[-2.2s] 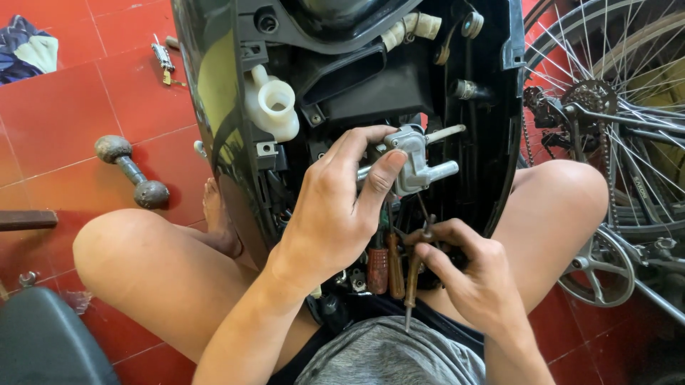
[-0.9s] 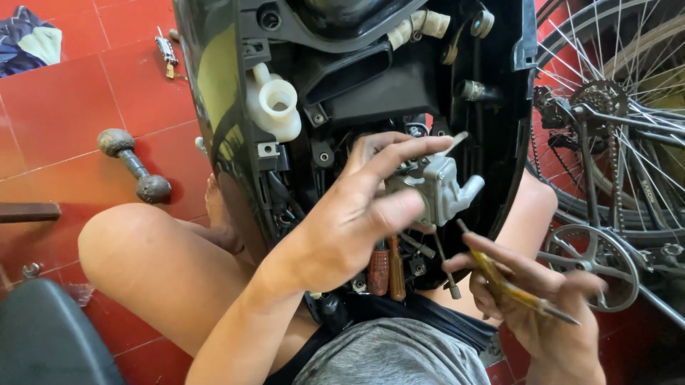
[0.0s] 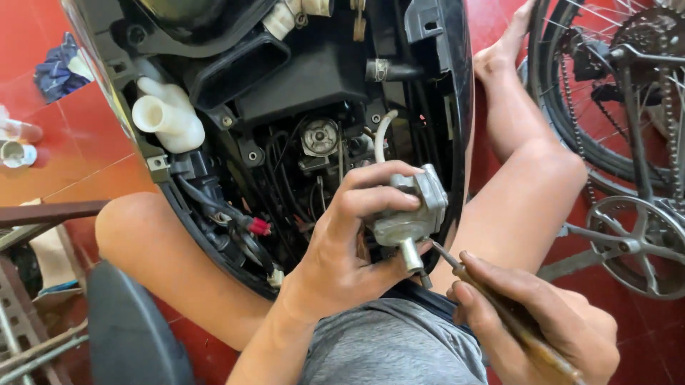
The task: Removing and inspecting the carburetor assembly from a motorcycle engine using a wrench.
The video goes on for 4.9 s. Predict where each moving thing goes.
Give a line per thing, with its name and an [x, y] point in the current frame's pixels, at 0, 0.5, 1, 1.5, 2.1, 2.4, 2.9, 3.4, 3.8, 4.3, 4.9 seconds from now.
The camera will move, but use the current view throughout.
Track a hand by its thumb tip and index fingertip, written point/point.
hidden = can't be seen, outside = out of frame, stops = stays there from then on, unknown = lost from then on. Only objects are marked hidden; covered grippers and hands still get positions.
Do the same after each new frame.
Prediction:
silver metal carburetor valve assembly: [412, 212] [444, 216] [444, 217] [445, 225] [448, 223] [451, 226] [447, 223] [429, 216] [453, 231] stops
amber-handled double-ended screwdriver: [519, 324] [537, 332] [549, 327] [542, 322] [511, 318] [540, 311] [511, 315] [561, 303] [517, 255] [509, 247] [519, 253]
left hand: [426, 246]/[406, 200] [446, 237]/[441, 199] [448, 222]/[459, 180] [454, 227]/[463, 192] [454, 226]/[465, 188] [458, 228]/[471, 189] [452, 233]/[461, 186] [445, 226]/[439, 185] [464, 240]/[465, 206] [452, 238]/[463, 205] [465, 245]/[467, 207]
right hand: [453, 283]/[469, 260] [475, 280]/[480, 257] [484, 280]/[485, 255] [483, 275]/[480, 249] [473, 277]/[485, 251] [485, 275]/[477, 241] [472, 273]/[469, 249] [505, 253]/[498, 231] [469, 234]/[464, 236] [468, 234]/[472, 218] [482, 226]/[489, 220]

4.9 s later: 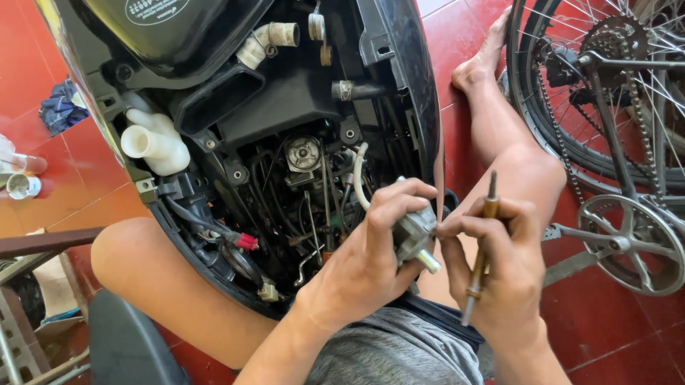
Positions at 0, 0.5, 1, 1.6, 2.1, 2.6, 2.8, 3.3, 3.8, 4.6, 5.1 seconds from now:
silver metal carburetor valve assembly: [415, 231] [390, 225] [400, 228] [411, 231] [416, 228] [422, 225] [425, 225] [427, 218] [385, 223] [331, 155] [268, 151]
amber-handled double-ended screwdriver: [482, 251] [501, 310] [496, 308] [480, 343] [479, 337] [503, 331] [508, 322] [459, 333] [482, 277] [410, 197] [351, 193]
left hand: [430, 246]/[422, 209] [419, 247]/[393, 196] [419, 240]/[405, 207] [429, 232]/[425, 192] [425, 225]/[427, 192] [410, 215]/[431, 188] [408, 206]/[431, 186] [402, 209]/[428, 182] [407, 233]/[401, 187] [278, 185]/[291, 179] [200, 171]/[226, 165]
right hand: [448, 227]/[452, 222] [454, 268]/[459, 244] [450, 271]/[440, 256] [428, 304]/[430, 282] [428, 300]/[430, 283] [438, 287]/[439, 279] [446, 283]/[442, 278] [427, 297]/[427, 279] [433, 249]/[433, 236] [377, 184]/[389, 163] [308, 177]/[322, 160]

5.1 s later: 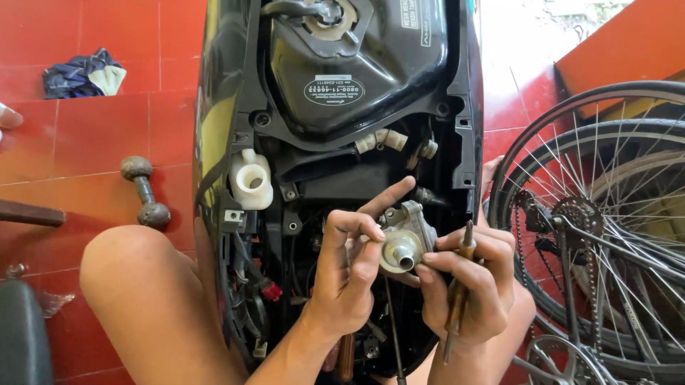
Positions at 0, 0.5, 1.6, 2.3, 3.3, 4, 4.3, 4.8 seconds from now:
silver metal carburetor valve assembly: [407, 240] [400, 267] [397, 265] [403, 268] [423, 260] stops
amber-handled double-ended screwdriver: [458, 294] [438, 306] [437, 305] [440, 308] stops
left hand: [369, 244]/[376, 241] [354, 259]/[370, 258] [372, 264]/[359, 258] [368, 265]/[374, 256] [398, 294]/[390, 277] [394, 290]/[375, 281] [394, 290]/[379, 281] [395, 290]/[388, 280]
right hand: [425, 269]/[430, 256] [400, 307]/[444, 245] [394, 298]/[437, 254] [396, 299]/[444, 263] [417, 296]/[477, 259] [415, 299]/[468, 264] [411, 297]/[468, 264] [417, 301]/[471, 263]

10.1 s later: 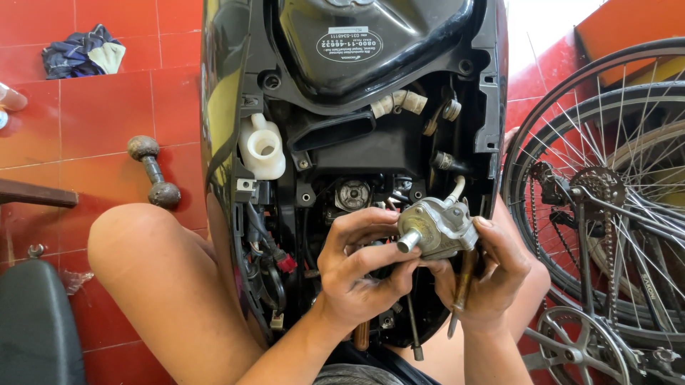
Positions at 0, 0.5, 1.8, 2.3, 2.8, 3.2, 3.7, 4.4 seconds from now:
silver metal carburetor valve assembly: [436, 228] [438, 229] [436, 231] [433, 231] [428, 232] [412, 216] [424, 225] [452, 253]
amber-handled double-ended screwdriver: [464, 278] [467, 278] [466, 280] [464, 281] [464, 275] hidden hidden [481, 294]
left hand: [414, 254]/[410, 246] [420, 260]/[409, 245] [373, 236]/[376, 225] [329, 163]/[329, 147] outside outside outside [421, 237]/[448, 234]
right hand: [437, 267]/[486, 227] [440, 270]/[490, 229] [429, 271]/[488, 231] [432, 268]/[486, 228] [424, 270]/[472, 240] [482, 160]/[469, 157] [494, 225]/[526, 170] [455, 272]/[480, 225]

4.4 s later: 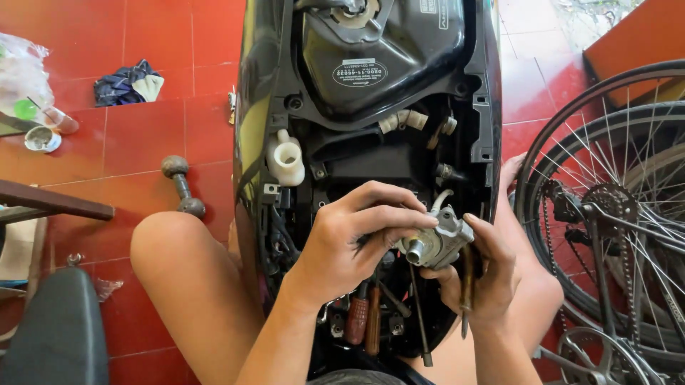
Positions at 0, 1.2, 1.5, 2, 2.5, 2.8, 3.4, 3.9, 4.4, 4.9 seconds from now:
left hand: [410, 223]/[430, 219] [421, 238]/[426, 223] [422, 238]/[419, 225] [415, 239]/[417, 226] [410, 240]/[412, 228] [410, 240]/[411, 232] [407, 239]/[418, 226] [407, 236]/[419, 222] [403, 234]/[420, 227] [402, 236]/[416, 228]
right hand: [444, 259]/[466, 219] [449, 251]/[477, 196] [447, 249]/[480, 193] [442, 247]/[482, 188] [439, 248]/[486, 187] [437, 246]/[488, 184] [434, 243]/[493, 178] [433, 241]/[496, 175] [434, 240]/[502, 171] [434, 240]/[506, 168]

